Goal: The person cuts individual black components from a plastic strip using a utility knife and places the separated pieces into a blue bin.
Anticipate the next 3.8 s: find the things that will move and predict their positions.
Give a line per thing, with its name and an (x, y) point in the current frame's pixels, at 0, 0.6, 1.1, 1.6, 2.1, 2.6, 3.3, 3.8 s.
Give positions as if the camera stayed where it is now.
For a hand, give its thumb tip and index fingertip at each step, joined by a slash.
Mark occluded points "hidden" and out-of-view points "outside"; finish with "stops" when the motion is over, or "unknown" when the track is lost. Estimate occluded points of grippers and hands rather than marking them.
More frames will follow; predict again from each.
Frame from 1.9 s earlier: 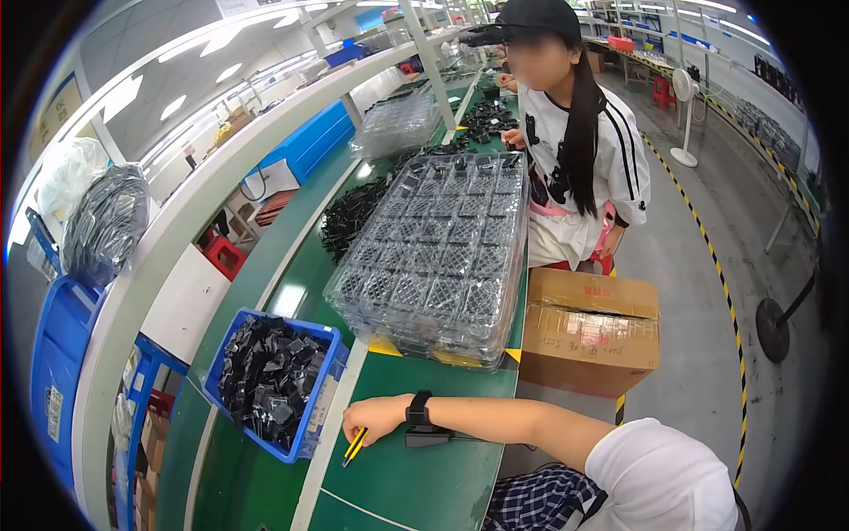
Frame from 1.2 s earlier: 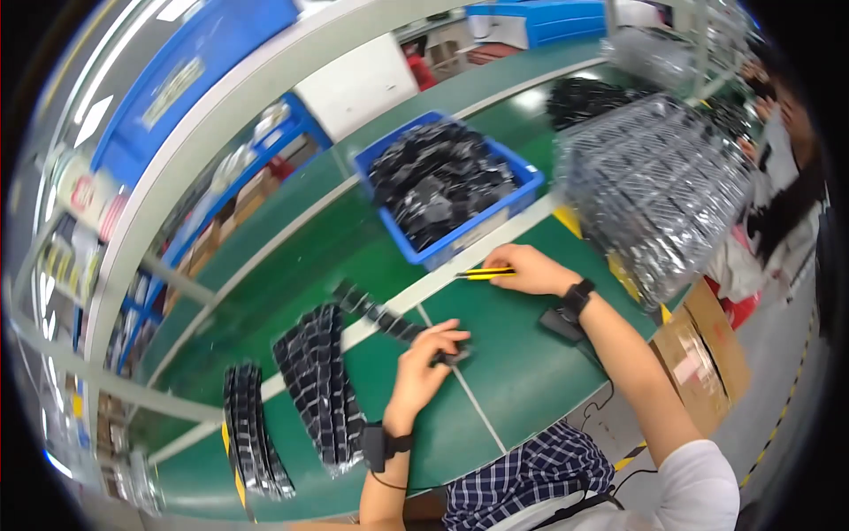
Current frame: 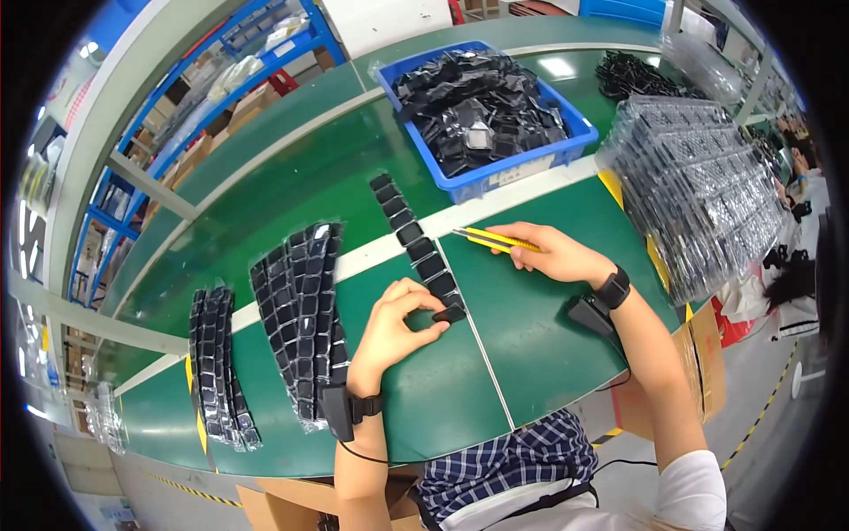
yellow utility knife: (494, 240) (489, 258) (495, 287) (476, 287) (466, 280) (487, 258) (475, 286) (466, 295)
left hand: (444, 328)/(439, 312) (447, 328)/(444, 311) (441, 311)/(435, 302) (437, 305)/(431, 296) (440, 301)/(434, 290) (404, 298)/(395, 287) (436, 302)/(430, 291) (432, 301)/(421, 297)
right hand: (512, 252)/(486, 231) (498, 267)/(501, 254) (503, 302)/(487, 282) (494, 292)/(475, 278) (479, 281)/(462, 276) (513, 260)/(494, 245) (494, 287)/(472, 280) (488, 294)/(465, 284)

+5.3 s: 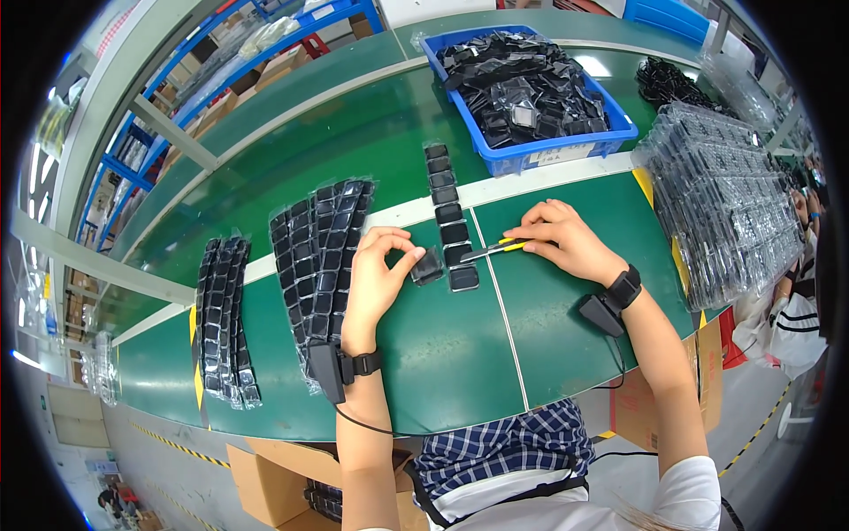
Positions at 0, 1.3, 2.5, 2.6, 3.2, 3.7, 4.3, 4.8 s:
yellow utility knife: (501, 247) (488, 243) (499, 248) (499, 249) (494, 247) (512, 231) (502, 259) (499, 265)
plastic strip of black components: (450, 216) (448, 206) (449, 211) (449, 212) (450, 214) (447, 215) (450, 234) (453, 236)
left hand: (417, 253)/(410, 247) (457, 250)/(450, 243) (460, 258)/(458, 248) (459, 256)/(457, 246) (460, 252)/(454, 246) (426, 257)/(419, 242) (468, 273)/(464, 260) (464, 272)/(456, 266)
right hand: (528, 252)/(510, 237) (504, 245)/(487, 235) (517, 251)/(500, 240) (517, 252)/(500, 241) (513, 245)/(496, 237) (538, 236)/(521, 222) (523, 259)/(504, 250) (517, 266)/(499, 260)

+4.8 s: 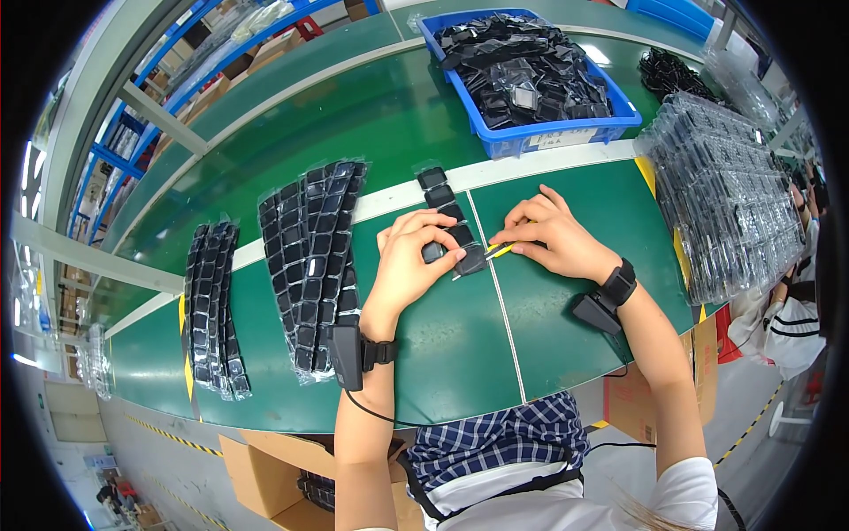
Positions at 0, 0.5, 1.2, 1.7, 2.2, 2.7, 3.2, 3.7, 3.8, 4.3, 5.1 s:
yellow utility knife: (497, 251) (515, 256) (524, 242) (524, 242) (530, 239) (509, 232) (507, 250) (497, 246) (497, 244) (516, 225) (507, 251)
plastic strip of black components: (450, 219) (452, 220) (435, 225) (435, 225) (445, 215) (463, 222) (463, 226) (464, 226) (463, 226) (462, 227) (464, 239)
left hand: (461, 257)/(453, 251) (457, 256)/(450, 250) (446, 239)/(443, 220) (370, 196)/(393, 185) (455, 263)/(453, 241) (456, 276)/(459, 264) (465, 257)/(460, 247) (466, 259)/(458, 247) (466, 258)/(458, 247) (432, 248)/(424, 242) (463, 258)/(459, 248)
right hand: (516, 252)/(498, 245) (531, 248)/(513, 246) (382, 381)/(362, 383) (414, 373)/(386, 373) (557, 236)/(537, 220) (539, 247)/(518, 224) (530, 256)/(510, 245) (518, 245)/(496, 240) (516, 243)/(495, 240) (544, 235)/(520, 221) (532, 253)/(508, 245)

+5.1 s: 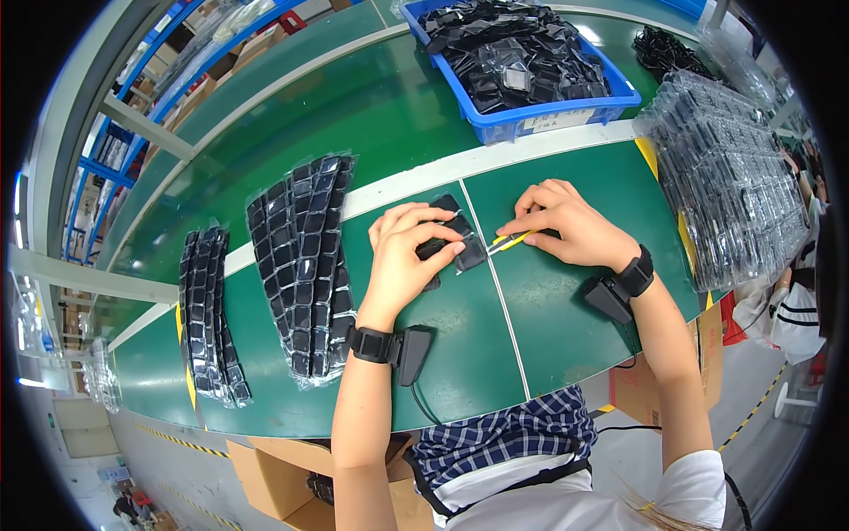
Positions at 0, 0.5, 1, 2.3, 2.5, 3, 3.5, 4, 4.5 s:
yellow utility knife: (504, 243) (497, 244) (508, 217) (503, 242) (522, 237) (507, 217) (509, 239) (504, 236) (541, 229)
plastic strip of black components: (459, 231) (462, 231) (454, 232) (465, 239) (459, 238) (466, 239) (469, 249) stops
left hand: (459, 251)/(453, 241) (462, 250)/(455, 241) (422, 244)/(416, 237) (461, 245)/(453, 238) (450, 238)/(442, 235) (457, 276)/(457, 249) (460, 251)/(455, 239) (460, 248)/(453, 240) (457, 243)/(450, 237)
right hand: (531, 242)/(505, 236) (523, 237)/(502, 235) (540, 225)/(514, 208) (530, 237)/(509, 236) (550, 231)/(528, 227) (534, 227)/(510, 208) (537, 241)/(509, 235) (530, 232)/(506, 228) (565, 220)/(545, 214)

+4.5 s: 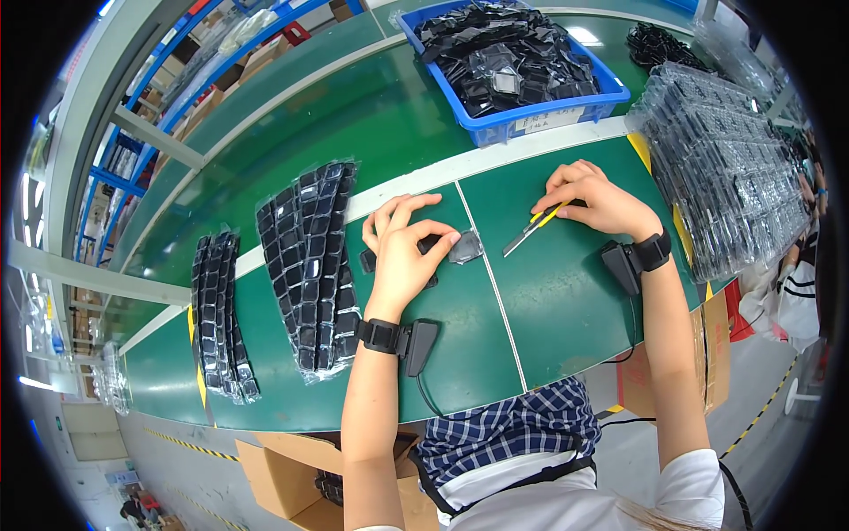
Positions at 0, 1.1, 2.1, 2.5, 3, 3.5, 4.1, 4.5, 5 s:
yellow utility knife: (535, 226) (534, 220) (528, 220) (524, 222) (524, 218) (521, 225) (502, 228) (506, 233) (516, 217)
bunch of black square components: (427, 260) (417, 241) (450, 93) hidden hidden hidden hidden hidden hidden
left hand: (455, 242)/(449, 236) (454, 268)/(421, 203) (474, 96)/(457, 103) (477, 41)/(450, 39) (425, 292)/(416, 270) (483, 105)/(447, 67) (461, 61)/(406, 55) (461, 61)/(422, 45) (365, 159)/(361, 125)
right hand: (560, 216)/(539, 212) (560, 218)/(537, 211) (549, 220)/(532, 213) (546, 222)/(527, 215) (545, 217)/(528, 212) (542, 223)/(525, 215) (530, 221)/(511, 216) (526, 224)/(510, 228) (539, 217)/(521, 211)

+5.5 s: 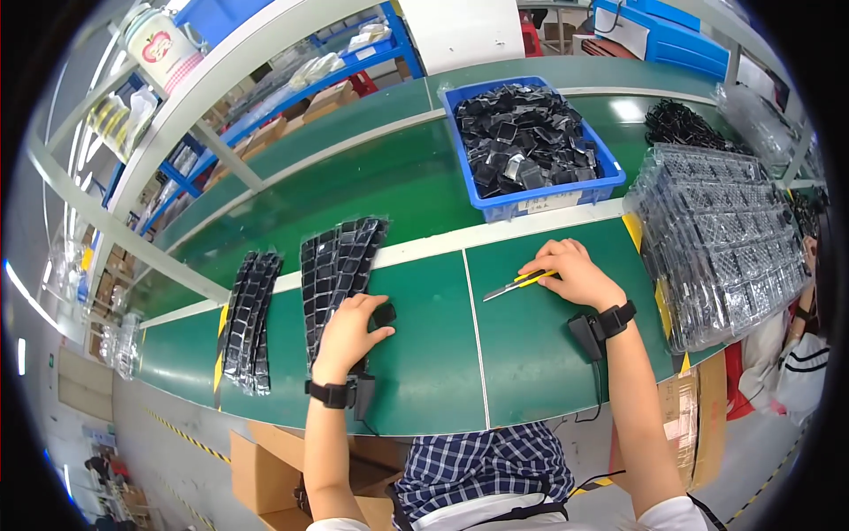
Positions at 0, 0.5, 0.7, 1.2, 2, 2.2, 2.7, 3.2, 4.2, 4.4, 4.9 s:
yellow utility knife: (520, 281) (516, 283) (512, 284) (519, 281) (524, 273) (524, 269) (533, 264) (520, 276) (514, 314) (503, 312) (534, 307)
plastic strip of black components: hidden hidden hidden (357, 279) (359, 287) (395, 274) (475, 273) (471, 270) (472, 260) stops
plastic strip of black components: hidden hidden hidden hidden hidden (388, 274) (391, 283) (364, 282) stops
black square component: (385, 313) (403, 276) hidden hidden hidden hidden hidden hidden hidden hidden hidden
left hand: (388, 328)/(383, 300) (423, 280)/(419, 273) (462, 193)/(462, 192) (366, 303)/(348, 278) (362, 312)/(343, 284) (412, 292)/(396, 265) (452, 289)/(445, 258) (465, 349)/(473, 310) (480, 313)/(475, 305) (480, 315)/(475, 306) (464, 306)/(459, 302)
right hand: (542, 284)/(526, 276) (533, 289)/(517, 282) (533, 286)/(518, 279) (542, 282)/(526, 274) (546, 277)/(530, 266) (545, 275)/(530, 263) (553, 274)/(540, 258) (541, 283)/(527, 270) (537, 322)/(512, 311) (524, 314)/(502, 308) (552, 307)/(530, 299)

